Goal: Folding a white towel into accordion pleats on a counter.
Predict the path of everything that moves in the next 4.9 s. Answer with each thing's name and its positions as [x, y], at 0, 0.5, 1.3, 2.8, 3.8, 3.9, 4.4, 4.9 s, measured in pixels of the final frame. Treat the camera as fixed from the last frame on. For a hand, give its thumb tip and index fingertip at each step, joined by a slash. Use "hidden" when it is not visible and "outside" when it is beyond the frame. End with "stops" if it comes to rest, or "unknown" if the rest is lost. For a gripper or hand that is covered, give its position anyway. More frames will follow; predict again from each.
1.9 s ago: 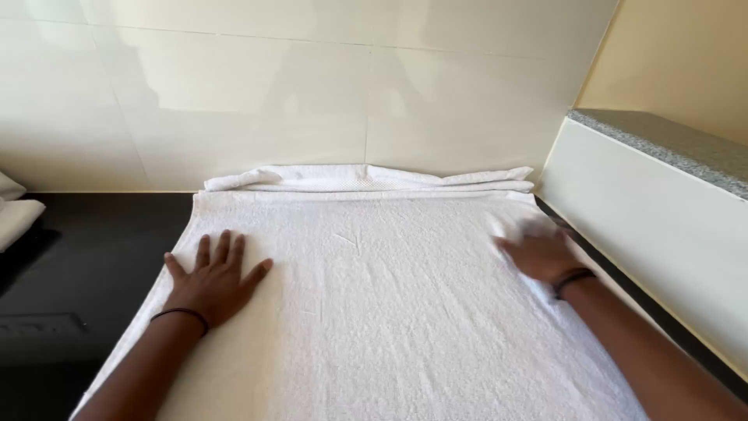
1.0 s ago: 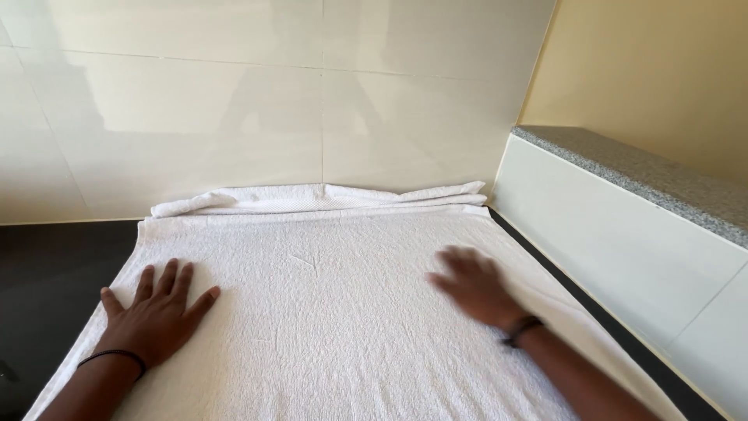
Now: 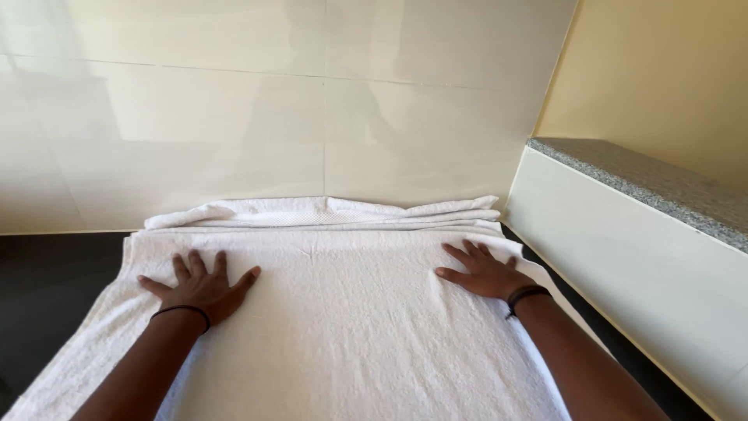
white towel: [330, 309] [330, 305] [330, 302] [339, 306] [340, 302] [341, 301] [347, 302] [339, 302]
left hand: [256, 274]/[218, 252] [257, 271]/[220, 247] [253, 268]/[216, 247] [244, 308]/[247, 277] [256, 270]/[212, 249] [261, 272]/[215, 253] [262, 275]/[215, 254] [252, 274]/[205, 254]
right hand: [436, 274]/[445, 246] [437, 258]/[450, 237] [234, 319]/[255, 270] [459, 261]/[471, 241] [456, 261]/[479, 239] [438, 253]/[459, 228] [258, 291]/[281, 262] [466, 262]/[475, 241]

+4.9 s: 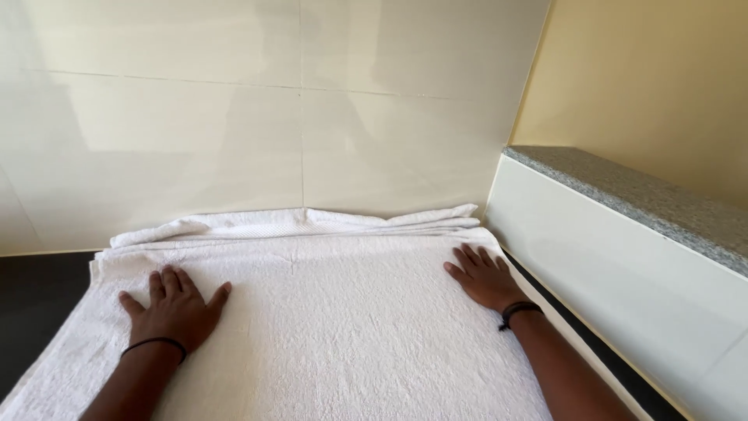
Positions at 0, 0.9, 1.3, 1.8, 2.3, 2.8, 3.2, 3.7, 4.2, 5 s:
white towel: [318, 316] [314, 323] [317, 320] [326, 312] [322, 323] [317, 333] [310, 344] [324, 343] [327, 347] [317, 350]
left hand: [227, 288]/[178, 269] [266, 297]/[238, 271] [179, 299]/[146, 275] [188, 297]/[156, 274] [190, 296]/[155, 275] [345, 319]/[322, 282] [382, 360]/[369, 311] [239, 347]/[217, 307] [236, 347]/[217, 306] [178, 330]/[134, 306]
right hand: [446, 272]/[455, 251] [439, 269]/[454, 250] [432, 267]/[457, 245] [219, 346]/[263, 283] [479, 310]/[492, 287] [496, 307]/[510, 284] [493, 309]/[507, 286] [458, 310]/[476, 273] [305, 408]/[322, 338] [512, 337]/[537, 310]

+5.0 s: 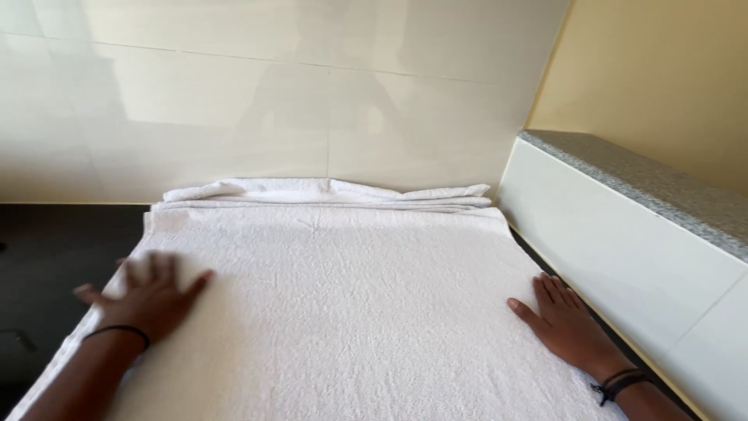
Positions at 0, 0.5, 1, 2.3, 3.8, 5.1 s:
white towel: [330, 302] [323, 301] [325, 288] [330, 267] [337, 269] [333, 282]
left hand: [205, 275]/[166, 253] [243, 281]/[221, 250] [265, 297]/[244, 281] [248, 232]/[192, 221] [266, 240]/[231, 219] [400, 275]/[397, 246]
right hand: [514, 303]/[541, 280] [517, 306]/[537, 280] [493, 310]/[486, 280] [447, 230]/[467, 218] [288, 266]/[310, 235] [467, 247]/[479, 228]

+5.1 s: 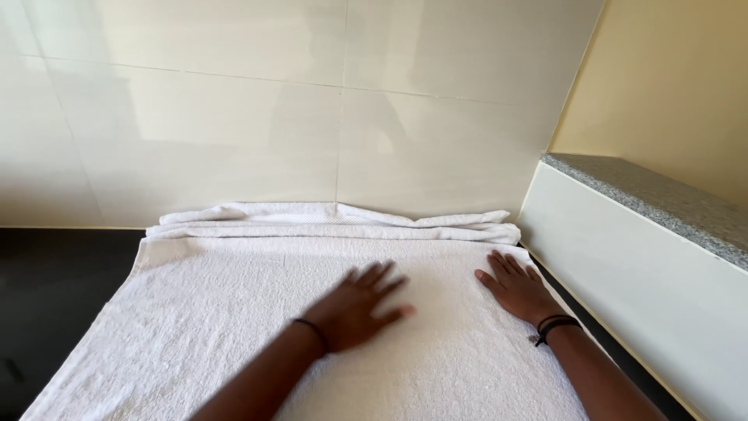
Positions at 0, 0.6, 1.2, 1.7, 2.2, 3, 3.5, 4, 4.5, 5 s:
left hand: [408, 312]/[405, 277] [240, 261]/[192, 247] [359, 285]/[332, 252] [286, 283]/[259, 256] [259, 281]/[228, 256] [259, 279]/[224, 257] [257, 278]/[223, 258] [229, 272]/[171, 263] [435, 371]/[425, 316] [286, 295]/[269, 263]
right hand: [480, 277]/[492, 256] [478, 274]/[492, 253] [476, 274]/[488, 254] [473, 274]/[486, 254] [333, 294]/[359, 257] [512, 285]/[536, 282] [396, 334]/[406, 288] [490, 278]/[532, 266] [458, 302]/[462, 271] [457, 300]/[462, 271]

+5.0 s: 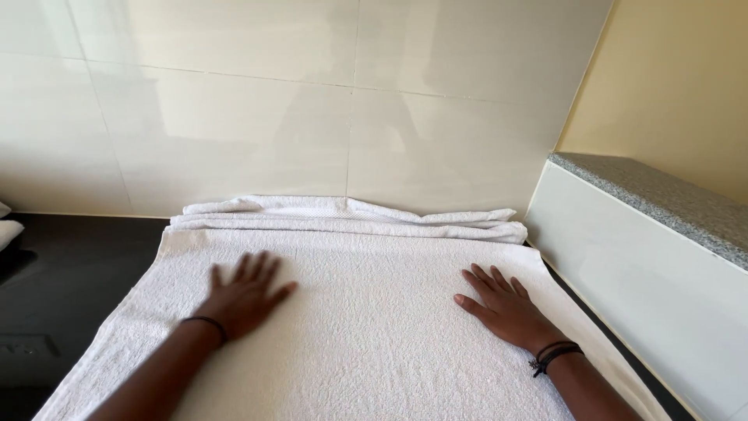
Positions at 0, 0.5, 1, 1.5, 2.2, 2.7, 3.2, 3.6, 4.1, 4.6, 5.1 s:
white towel: [348, 311] [350, 308] [344, 315] [347, 321] [346, 318] [342, 315] [342, 300] [348, 302] [337, 304] [344, 295] [340, 298]
left hand: [292, 289]/[278, 258] [214, 275]/[194, 250] [393, 350]/[372, 304] [233, 328]/[209, 288] [262, 289]/[224, 266] [338, 284]/[301, 255] [337, 272]/[302, 246] [279, 254]/[221, 245] [326, 269]/[280, 247] [331, 286]/[301, 246] [336, 273]/[298, 246]
right hand: [458, 301]/[466, 273] [459, 299]/[467, 272] [455, 298]/[463, 270] [454, 297]/[462, 270] [453, 294]/[463, 267] [452, 283]/[460, 258] [447, 271]/[453, 248] [484, 262]/[499, 247] [389, 265]/[409, 248] [300, 267]/[316, 253] [482, 286]/[477, 272]

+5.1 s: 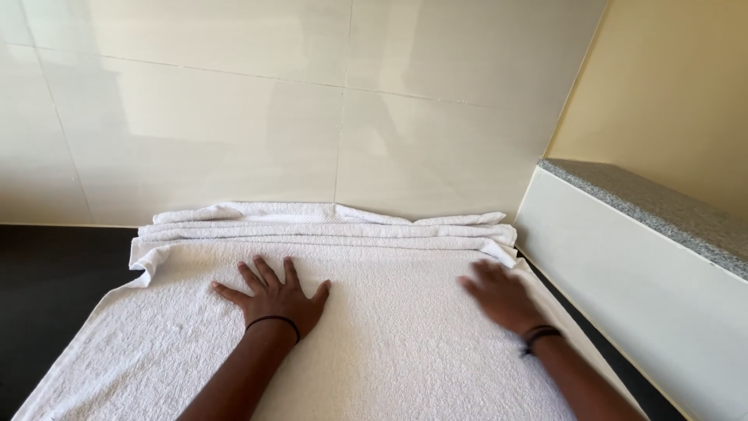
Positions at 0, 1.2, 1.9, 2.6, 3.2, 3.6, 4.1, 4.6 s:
left hand: [327, 287]/[284, 259] [358, 349]/[353, 301] [220, 275]/[164, 252] [292, 300]/[264, 266] [292, 298]/[265, 266] [292, 297]/[264, 264] [196, 312]/[173, 280] [243, 344]/[205, 341]
right hand: [474, 294]/[467, 280] [479, 287]/[492, 268] [478, 285]/[491, 267] [286, 339]/[313, 305] [433, 301]/[437, 276] [513, 294]/[523, 275] [501, 298]/[513, 278] [463, 356]/[476, 302]

